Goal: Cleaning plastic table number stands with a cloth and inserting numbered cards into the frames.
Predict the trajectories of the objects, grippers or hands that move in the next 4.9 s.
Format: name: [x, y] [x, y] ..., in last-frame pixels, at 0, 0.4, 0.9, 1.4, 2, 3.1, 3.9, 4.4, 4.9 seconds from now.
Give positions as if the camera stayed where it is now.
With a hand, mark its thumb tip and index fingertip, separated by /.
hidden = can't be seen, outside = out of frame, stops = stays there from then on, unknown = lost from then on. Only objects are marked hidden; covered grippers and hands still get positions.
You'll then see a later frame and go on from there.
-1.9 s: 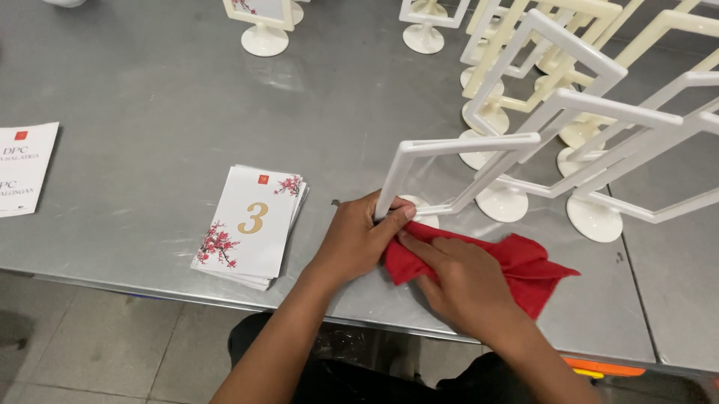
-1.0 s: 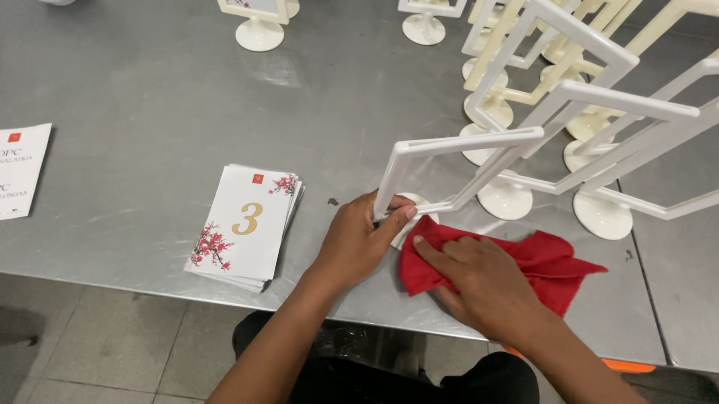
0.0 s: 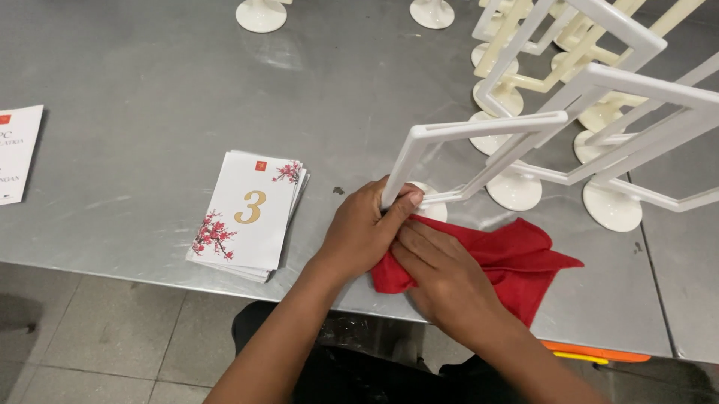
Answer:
white plastic frame stand: [458, 166] [460, 165] [443, 165] [441, 162] [443, 164] [386, 56] [438, 119] [399, 128] [423, 172]
red cloth: [489, 260] [525, 261] [500, 261] [525, 241] [524, 273] [521, 281] [525, 286] [514, 243] [515, 244]
left hand: [417, 194]/[422, 202] [416, 195]/[422, 203] [418, 195]/[418, 199] [423, 188]/[418, 196] [420, 193]/[418, 199] [414, 143]/[413, 150] [414, 144]/[421, 156] [397, 180]/[392, 184] [402, 194]/[399, 202]
right hand: [421, 271]/[391, 240] [450, 274]/[437, 237] [418, 279]/[401, 242] [440, 243]/[426, 204] [433, 286]/[419, 237] [485, 289]/[474, 253] [487, 277]/[474, 240] [535, 251]/[520, 265] [523, 231]/[530, 271]

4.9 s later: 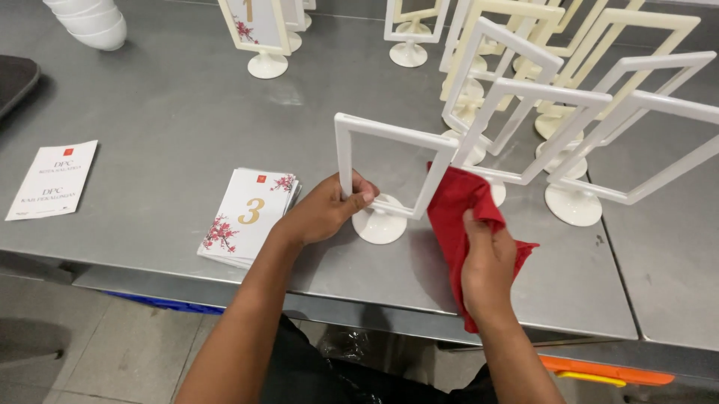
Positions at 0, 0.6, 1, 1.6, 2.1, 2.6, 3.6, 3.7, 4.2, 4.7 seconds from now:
red cloth: [466, 228] [537, 236] [476, 231] [473, 228] [481, 229] [487, 247] [464, 256] [489, 245] [477, 254] [450, 243]
left hand: [373, 192]/[373, 201] [376, 182]/[396, 174] [380, 182]/[388, 166] [373, 174]/[386, 153] [375, 179]/[391, 158] [376, 179]/[391, 158] [374, 180]/[388, 161] [374, 177]/[388, 159] [377, 181]/[388, 162] [375, 195]/[395, 166]
right hand: [472, 217]/[479, 250] [542, 250]/[534, 250] [412, 231]/[383, 213] [414, 238]/[394, 226] [440, 247]/[400, 236] [451, 270]/[414, 261] [398, 263]/[379, 256] [423, 252]/[404, 245] [420, 264]/[390, 242] [390, 267]/[368, 264]

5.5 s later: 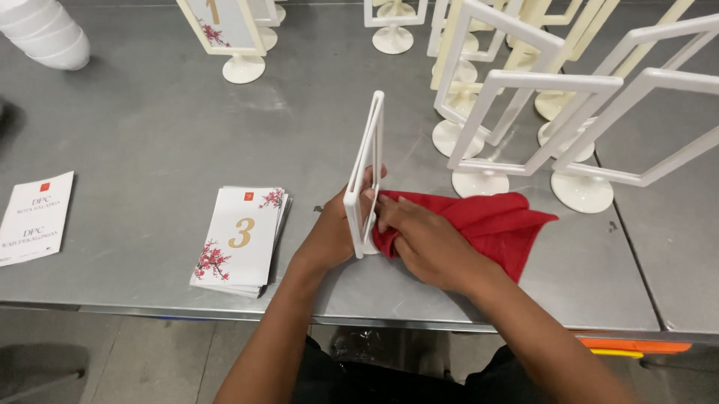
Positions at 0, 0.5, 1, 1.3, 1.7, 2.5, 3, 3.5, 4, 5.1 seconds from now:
red cloth: [472, 228] [487, 248] [478, 242] [465, 241] [482, 249] [472, 243] [479, 253] [477, 253] [474, 247] [478, 253]
right hand: [402, 236]/[381, 233] [414, 263]/[395, 255] [400, 235]/[387, 220] [389, 240]/[377, 231] [405, 233]/[397, 225] [384, 241]/[382, 228] [399, 236]/[387, 219] [392, 230]/[386, 222] [390, 231]/[382, 226] [399, 228]/[392, 222]

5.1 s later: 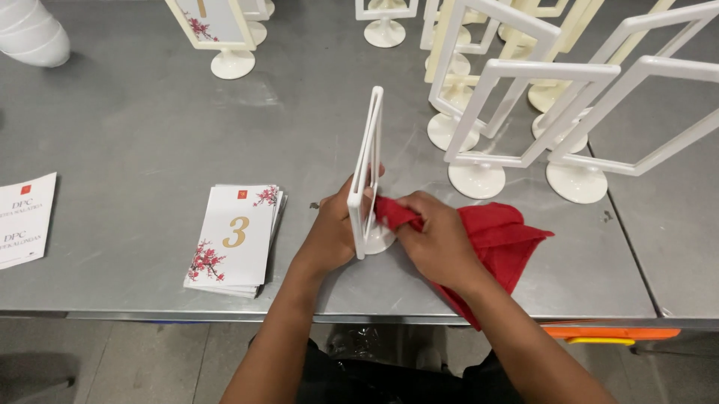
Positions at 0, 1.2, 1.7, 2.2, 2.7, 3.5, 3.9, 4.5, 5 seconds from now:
white plastic frame stand: [367, 180] [372, 177] [383, 167] [388, 168] [387, 170] [387, 171] [388, 169] [386, 166] [382, 171]
red cloth: [477, 245] [473, 259] [437, 275] [441, 279] [442, 282] [434, 286] stops
left hand: [372, 189]/[382, 171] [367, 201]/[384, 173] [366, 185]/[376, 168] [375, 198]/[365, 167] stops
right hand: [397, 221]/[390, 216] [406, 276]/[378, 249] [383, 250]/[382, 241] [376, 257]/[385, 247] [371, 255]/[386, 247] [375, 249]/[391, 248] [377, 248]/[395, 253] stops

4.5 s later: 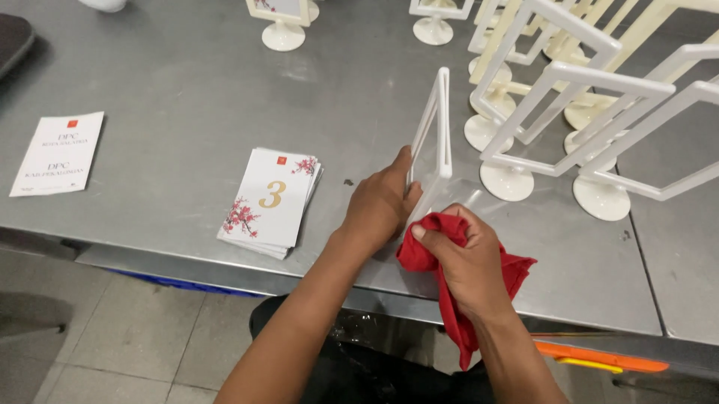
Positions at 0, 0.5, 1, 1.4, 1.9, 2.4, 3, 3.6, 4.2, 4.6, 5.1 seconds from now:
white plastic frame stand: [430, 155] [425, 159] [423, 159] [424, 157] [418, 161] [413, 165] [404, 165] [404, 167] [410, 167] [422, 168] [419, 167]
red cloth: [463, 272] [463, 273] [459, 273] [461, 274] [461, 276] [542, 265] [497, 246] [517, 257] [523, 270] [546, 290] [544, 290]
left hand: [416, 188]/[403, 154] [415, 187]/[403, 154] [414, 187]/[403, 154] [414, 186]/[405, 155] [414, 188]/[403, 155] [416, 177]/[407, 154] [416, 194]/[412, 160] [407, 179]/[409, 160] [405, 176]/[407, 157] [409, 177]/[390, 171] [398, 184]/[362, 161]
right hand: [414, 233]/[430, 238] [414, 229]/[431, 235] [415, 229]/[431, 237] [413, 231]/[429, 238] [414, 230]/[430, 235] [513, 201]/[524, 197] [434, 216]/[417, 183] [465, 212]/[444, 184] [453, 261]/[430, 225] [497, 247]/[490, 217] [497, 252]/[487, 217]

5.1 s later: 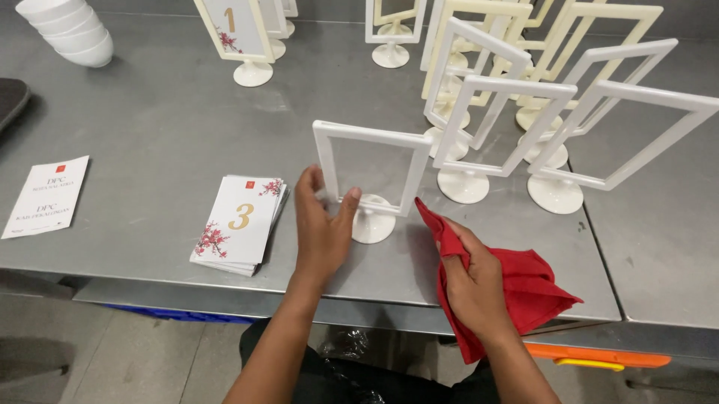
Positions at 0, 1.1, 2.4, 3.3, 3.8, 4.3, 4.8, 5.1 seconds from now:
white plastic frame stand: [370, 177] [366, 160] [371, 163] [373, 166] [378, 164] [380, 164] [387, 167] [370, 160]
red cloth: [494, 283] [473, 281] [436, 255] [451, 262] [601, 263] [579, 262] [573, 264] [544, 279]
left hand: [350, 194]/[317, 176] [401, 215]/[404, 221] [402, 226]/[411, 212] [404, 220]/[404, 213] [417, 227]/[408, 188] [377, 210]/[373, 190] [378, 189]/[346, 161] [369, 188]/[362, 185]
right hand: [449, 250]/[439, 218] [428, 240]/[422, 215] [403, 245]/[398, 215] [463, 249]/[458, 216] [660, 259]/[641, 262] [614, 262]/[625, 267] [552, 265]/[589, 263] [535, 268]/[571, 260]

